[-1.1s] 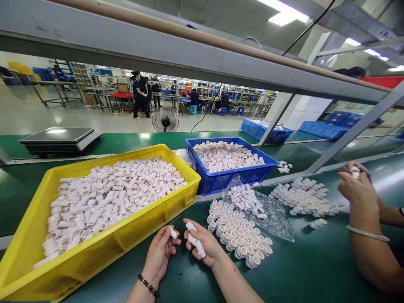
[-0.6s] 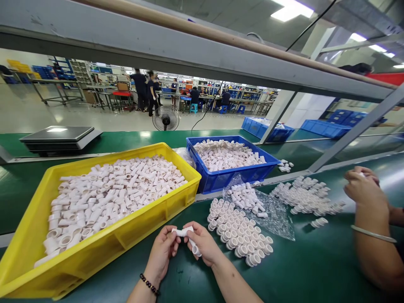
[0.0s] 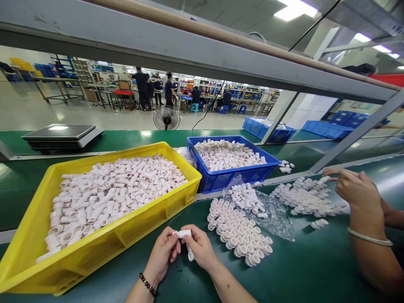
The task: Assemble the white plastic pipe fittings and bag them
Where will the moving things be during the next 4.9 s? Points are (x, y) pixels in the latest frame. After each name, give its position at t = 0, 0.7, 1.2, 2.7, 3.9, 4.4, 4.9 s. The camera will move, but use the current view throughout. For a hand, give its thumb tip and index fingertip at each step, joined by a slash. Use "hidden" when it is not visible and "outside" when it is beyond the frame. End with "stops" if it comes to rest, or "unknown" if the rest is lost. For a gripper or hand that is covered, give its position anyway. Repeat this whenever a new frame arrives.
white plastic threaded fitting: (177, 234) (213, 240) hidden hidden hidden hidden hidden
white plastic pipe fitting: (186, 233) (217, 237) hidden hidden hidden hidden hidden
white plastic pipe fitting: hidden hidden (217, 237) (181, 246) (181, 248) (182, 246) (187, 239)
white plastic pipe fitting: (191, 255) (203, 256) (214, 256) (186, 268) (184, 272) (184, 269) (190, 261)
left hand: (177, 232)/(177, 238) (174, 227)/(177, 224) (174, 227)/(178, 228) (108, 217)/(110, 200) (119, 208)/(122, 202) unknown
right hand: (184, 235)/(182, 232) (219, 239)/(216, 236) (204, 234)/(205, 229) (178, 244)/(177, 249) (174, 253)/(177, 252) (176, 248)/(178, 245) (186, 238)/(185, 236)

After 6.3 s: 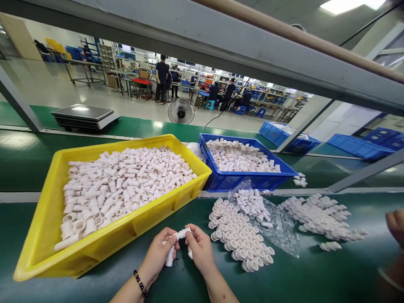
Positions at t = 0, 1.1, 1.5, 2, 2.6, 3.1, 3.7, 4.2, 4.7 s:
white plastic pipe fitting: (186, 232) (227, 243) hidden hidden hidden hidden hidden hidden hidden
white plastic pipe fitting: (190, 252) (233, 277) (189, 230) (189, 226) (191, 225) (188, 229) (185, 232) (206, 224) (212, 228)
white plastic threaded fitting: (177, 236) (222, 247) hidden hidden hidden hidden hidden hidden hidden
white plastic threaded fitting: (171, 250) (174, 228) (176, 227) (178, 229) (182, 235) (179, 235) (179, 238) (199, 226) (208, 233)
white plastic threaded fitting: (169, 261) (175, 241) (173, 240) (168, 246) (169, 251) hidden hidden (173, 236) (173, 232)
left hand: (178, 234)/(178, 239) (176, 233)/(179, 228) (176, 232)/(179, 227) (175, 233)/(177, 232) (179, 238)/(181, 237) (178, 236)/(180, 237) (178, 237)/(178, 241) (172, 228)/(176, 232) (174, 230)/(175, 234)
right hand: (186, 231)/(184, 228) (224, 249)/(224, 241) (194, 223)/(193, 222) (192, 228)/(195, 230) (194, 227)/(195, 224) (191, 228)/(190, 221) (187, 231)/(186, 225) (208, 225)/(206, 218) (211, 229)/(210, 228)

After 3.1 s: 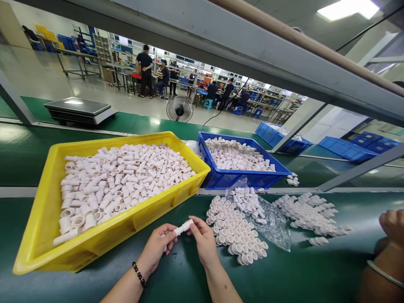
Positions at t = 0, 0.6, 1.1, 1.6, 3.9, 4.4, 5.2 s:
white plastic pipe fitting: (187, 225) (185, 228) (205, 220) (210, 224) hidden hidden hidden
white plastic threaded fitting: (179, 231) (178, 233) (198, 221) (206, 229) hidden hidden hidden
left hand: (178, 231)/(179, 232) (177, 232)/(178, 236) (172, 223)/(175, 228) (174, 226)/(174, 229) (178, 228)/(180, 231) stops
right hand: (191, 224)/(189, 217) (187, 226)/(185, 220) (207, 221)/(205, 214) (210, 225)/(209, 223) unknown

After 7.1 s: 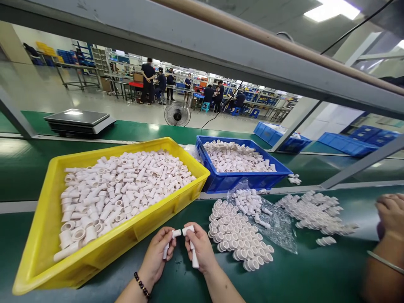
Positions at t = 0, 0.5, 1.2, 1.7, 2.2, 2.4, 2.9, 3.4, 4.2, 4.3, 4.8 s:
white plastic threaded fitting: (177, 233) (177, 238) (189, 230) (208, 222) hidden hidden hidden hidden hidden hidden hidden
white plastic threaded fitting: (166, 251) (167, 255) (169, 253) (173, 243) (177, 235) (177, 233) (180, 236) (179, 240) (206, 228) (205, 228) hidden
white plastic pipe fitting: (188, 230) (185, 236) (196, 228) (211, 218) hidden hidden hidden hidden hidden hidden hidden
white plastic pipe fitting: (192, 245) (197, 242) (204, 237) (201, 236) (199, 235) (193, 233) (189, 232) (185, 237) (210, 225) (209, 224) hidden
white plastic pipe fitting: (195, 260) (192, 266) hidden hidden (207, 266) (200, 264) (201, 260) (200, 266) (194, 261) (193, 260) (190, 257)
left hand: (173, 231)/(176, 232) (174, 233)/(175, 239) (174, 231)/(179, 236) (174, 251)/(178, 233) (178, 235)/(179, 233) (174, 231)/(177, 232) (176, 233)/(179, 233) (176, 236)/(179, 241) (174, 232)/(178, 233) (174, 231)/(178, 233) (196, 268)/(195, 269)
right hand: (188, 228)/(186, 226) (181, 236)/(180, 232) (198, 232)/(194, 225) (210, 217)/(208, 217) (197, 238)/(197, 225) (189, 236)/(192, 225) (190, 232)/(191, 225) (186, 238)/(185, 235) (212, 228)/(207, 222) (211, 226)/(209, 221) (193, 231)/(187, 236)

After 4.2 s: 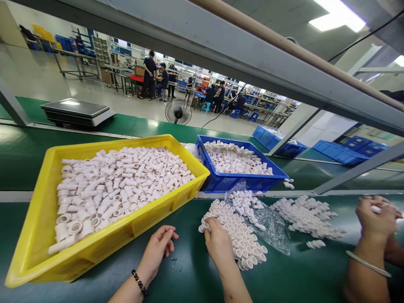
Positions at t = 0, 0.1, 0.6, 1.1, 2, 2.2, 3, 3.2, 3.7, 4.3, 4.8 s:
white plastic pipe fitting: (191, 258) (190, 257) (187, 254) (184, 228) hidden hidden (194, 230) (189, 228) (183, 234) (210, 253) (233, 256)
white plastic threaded fitting: hidden hidden hidden hidden hidden (164, 175) (179, 233) (178, 233) (175, 236) (203, 257) (228, 258)
left hand: (172, 229)/(176, 230) (172, 229)/(176, 231) (193, 265)/(191, 266) (175, 230)/(185, 250) (179, 233)/(183, 243) (178, 232)/(182, 242) (175, 232)/(178, 232) (174, 231)/(177, 233) (174, 232)/(174, 237) (174, 234)/(179, 234) (173, 233)/(179, 235)
right hand: (209, 227)/(204, 220) (209, 225)/(207, 219) (191, 229)/(185, 234) (185, 229)/(184, 221) (162, 178)/(164, 175) (161, 173)/(163, 173) (191, 228)/(190, 222) (192, 227)/(191, 222) (184, 233)/(184, 232) (213, 256)/(207, 248) (236, 259)/(232, 256)

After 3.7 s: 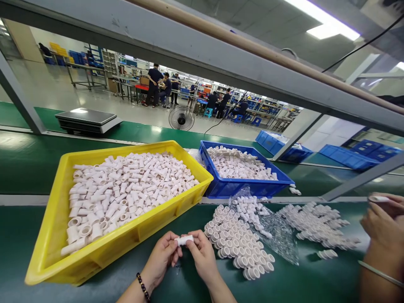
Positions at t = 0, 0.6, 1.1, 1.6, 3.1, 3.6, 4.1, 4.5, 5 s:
white plastic pipe fitting: (187, 240) (215, 260) (239, 265) hidden hidden hidden hidden hidden hidden
white plastic threaded fitting: (179, 242) (208, 264) (234, 267) hidden hidden hidden hidden hidden hidden
left hand: (179, 238)/(179, 243) (179, 240)/(184, 240) (178, 238)/(183, 242) (170, 234)/(174, 234) (175, 237)/(177, 237) (175, 236)/(178, 237) (174, 236)/(177, 236) (189, 256)/(179, 275) (138, 176)/(138, 178)
right hand: (189, 239)/(189, 238) (218, 263)/(212, 255) (242, 268)/(238, 265) (186, 261)/(185, 236) (197, 221)/(203, 207) (198, 220)/(206, 207) (187, 236)/(187, 221) (189, 230)/(186, 221) (193, 227)/(188, 223)

